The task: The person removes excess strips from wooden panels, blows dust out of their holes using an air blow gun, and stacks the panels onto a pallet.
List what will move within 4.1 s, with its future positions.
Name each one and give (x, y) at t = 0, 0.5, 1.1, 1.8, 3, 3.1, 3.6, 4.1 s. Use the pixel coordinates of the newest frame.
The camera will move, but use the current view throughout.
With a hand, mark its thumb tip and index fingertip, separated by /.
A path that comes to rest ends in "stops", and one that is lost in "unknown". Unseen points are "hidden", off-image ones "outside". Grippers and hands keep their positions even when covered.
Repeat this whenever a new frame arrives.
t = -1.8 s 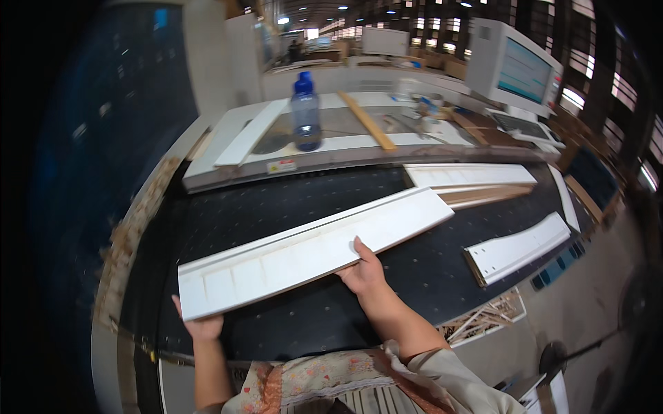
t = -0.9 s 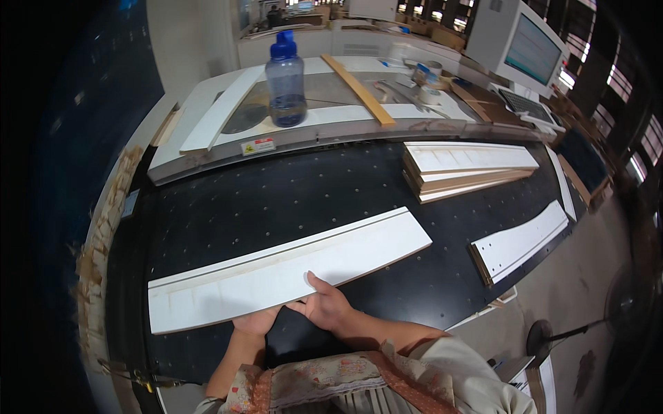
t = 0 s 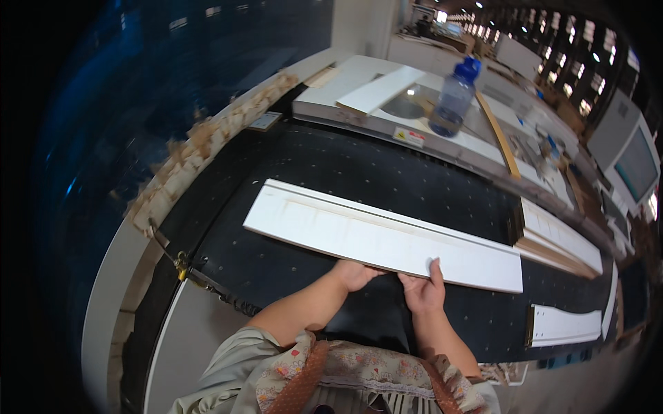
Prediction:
white rectangular grooved panel: (388, 238) (396, 221) (418, 213) (443, 219) (454, 220) stops
left hand: (370, 236)/(388, 238) (388, 290)/(398, 280) (378, 294)/(393, 283) (380, 293)/(393, 285) (372, 247)/(378, 260) (365, 235)/(365, 254) (255, 158)/(246, 146) (263, 135)/(249, 128)
right hand: (435, 258)/(416, 250) (441, 257)/(429, 250) (459, 264)/(448, 254) (467, 264)/(458, 251) (474, 267)/(466, 254) (473, 267)/(465, 254) (471, 272)/(464, 256) (478, 292)/(473, 275)

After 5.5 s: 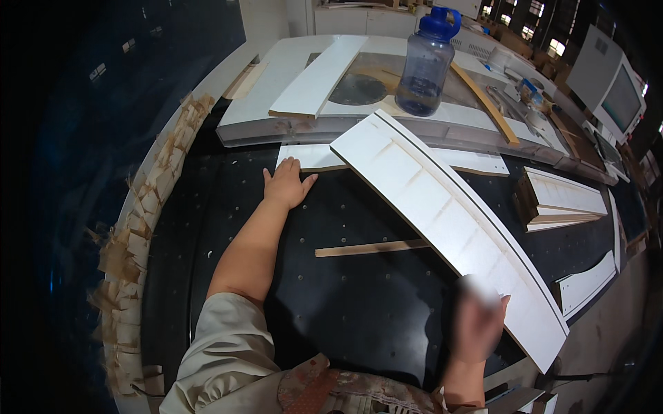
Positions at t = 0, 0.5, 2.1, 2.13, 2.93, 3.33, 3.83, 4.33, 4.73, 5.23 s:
white rectangular grooved panel: (461, 228) (464, 226) (384, 215) (380, 213) (317, 176) (294, 161) (293, 157) (307, 154) (315, 161) (315, 161)
white curved panel with drilled holes: (399, 158) (392, 158) (376, 294) (377, 293) (383, 295) stops
thin wooden offcut strip: (373, 248) (373, 248) (373, 248) (373, 248) (373, 248) (373, 248) (373, 248) (373, 248) (373, 248) (402, 348)
left hand: (313, 178)/(293, 161) (317, 170)/(298, 154) (325, 306)/(304, 274) (326, 306)/(305, 274) (350, 205)/(345, 181) (308, 173)/(304, 165) (295, 169)/(290, 162) (291, 169)/(289, 160) (346, 253)/(355, 219) (373, 368)/(390, 356)
right hand: (507, 297)/(497, 277) (506, 298)/(498, 279) (401, 215)/(391, 210) (396, 209)/(386, 206) (484, 338)/(491, 327) (474, 352)/(483, 342) (473, 354)/(482, 344) (468, 357)/(479, 350) (458, 353)/(470, 342) (448, 355)/(450, 348)

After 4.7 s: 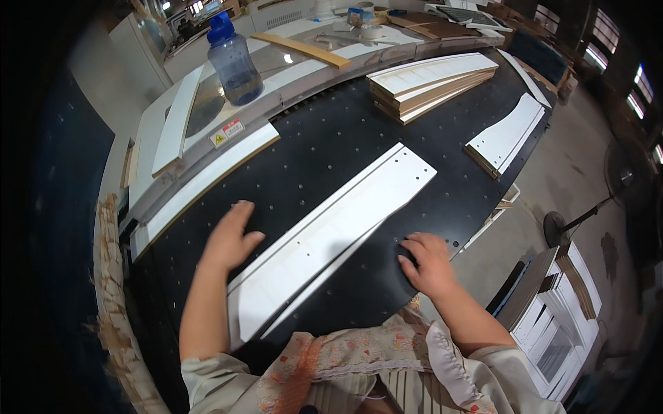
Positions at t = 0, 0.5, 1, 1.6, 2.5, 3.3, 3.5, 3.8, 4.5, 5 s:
white curved panel with drilled holes: (316, 243) (316, 243) (306, 233) (295, 235) (307, 232) (307, 286) (279, 246) (267, 224) (271, 215) (266, 212)
thin wooden offcut strip: (316, 284) (370, 284) (506, 224) (496, 197) (496, 197) hidden hidden hidden hidden hidden
yellow air blow gun: outside outside outside outside outside outside outside (217, 413) (258, 335) (220, 354)
left hand: (254, 239)/(245, 210) (331, 318)/(333, 299) (309, 260)/(289, 227) (304, 256)/(278, 226) (316, 259)/(296, 218) (337, 324)/(317, 310) (261, 413)/outside (232, 406)/(215, 408) (272, 341)/(265, 345) (236, 356)/(234, 361)
right hand: (401, 263)/(404, 246) (389, 270)/(386, 262) (496, 236)/(497, 235) (466, 200)/(460, 204) (509, 207)/(508, 202) (337, 265)/(330, 235) (321, 221)/(327, 196) (301, 201)/(299, 182) (287, 215)/(266, 193) (287, 213)/(265, 187)

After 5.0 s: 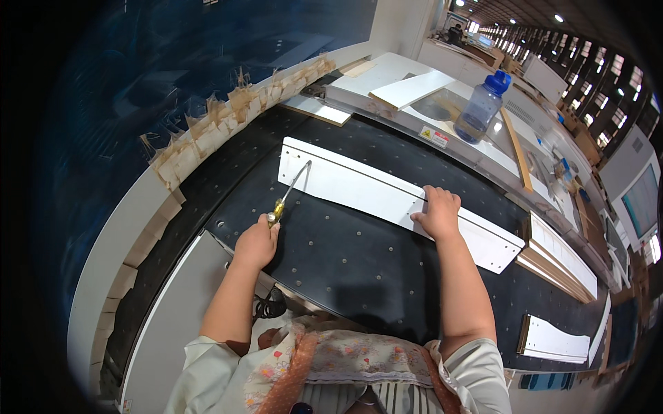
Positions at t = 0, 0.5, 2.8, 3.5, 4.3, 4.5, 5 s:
white curved panel with drilled holes: (404, 202) (399, 201) (402, 200) (404, 199) (407, 211) (402, 213) (503, 129)
yellow air blow gun: (278, 210) (268, 209) (254, 219) (255, 222) (333, 259) (336, 278) (367, 283)
left hand: (278, 225)/(269, 225) (268, 225)/(258, 225) (254, 232)/(244, 234) (256, 234)/(246, 237) (326, 272)/(321, 272) (326, 292)/(324, 292) (356, 292)/(357, 286)
right hand: (416, 217)/(426, 190) (417, 219)/(427, 192) (419, 218)/(429, 191) (417, 217)/(427, 191) (422, 213)/(422, 195) (408, 220)/(415, 208) (501, 164)/(511, 153)

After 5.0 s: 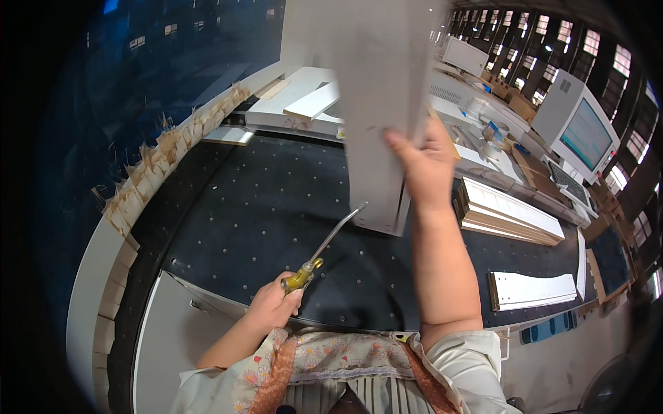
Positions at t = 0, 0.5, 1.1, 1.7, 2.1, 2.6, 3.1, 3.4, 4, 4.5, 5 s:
white curved panel with drilled holes: (383, 103) (469, 212) (482, 231) (487, 229) (489, 232) (490, 235) (491, 240) (494, 241) (496, 241) (502, 250) (526, 275)
yellow air blow gun: (300, 277) (310, 272) (317, 270) (318, 269) (321, 269) (316, 266) (311, 262) (324, 253) (328, 260) (324, 257) (285, 244)
left hand: (300, 291)/(301, 286) (307, 285)/(294, 284) (309, 283)/(297, 281) (312, 282)/(301, 279) (315, 281)/(303, 279) (309, 279)/(297, 277) (304, 274)/(293, 272) (317, 265)/(306, 262) (317, 272)/(307, 269) (315, 270)/(304, 268) (283, 256)/(284, 261)
right hand: (388, 135)/(399, 122) (484, 215)/(484, 212) (490, 237)/(492, 234) (496, 235)/(498, 231) (496, 237)/(499, 233) (498, 242)/(499, 237) (501, 249)/(503, 247) (505, 250)/(505, 246) (507, 249)/(508, 246) (513, 257)/(513, 254) (548, 280)/(544, 274)

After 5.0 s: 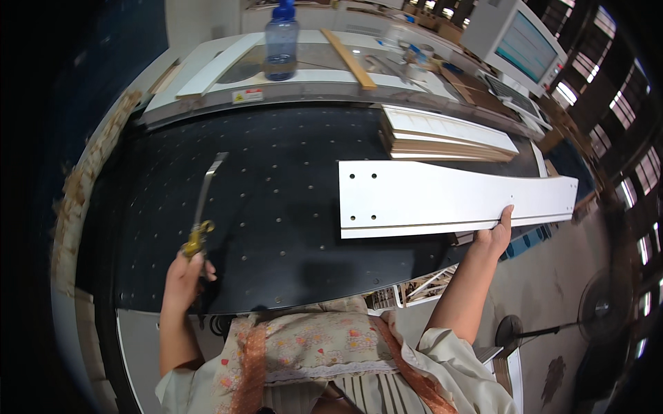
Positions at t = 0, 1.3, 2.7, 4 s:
white curved panel with drilled holes: (482, 201) (486, 218) (495, 212) (495, 213)
yellow air blow gun: (196, 240) (135, 256) (109, 316) hidden
left hand: (197, 254)/(202, 258) (144, 262)/(142, 260) (118, 316)/(110, 319) (426, 237)/(426, 228)
right hand: (509, 204)/(502, 197) (508, 217)/(514, 224) (493, 213)/(496, 210) (479, 223)/(494, 217)

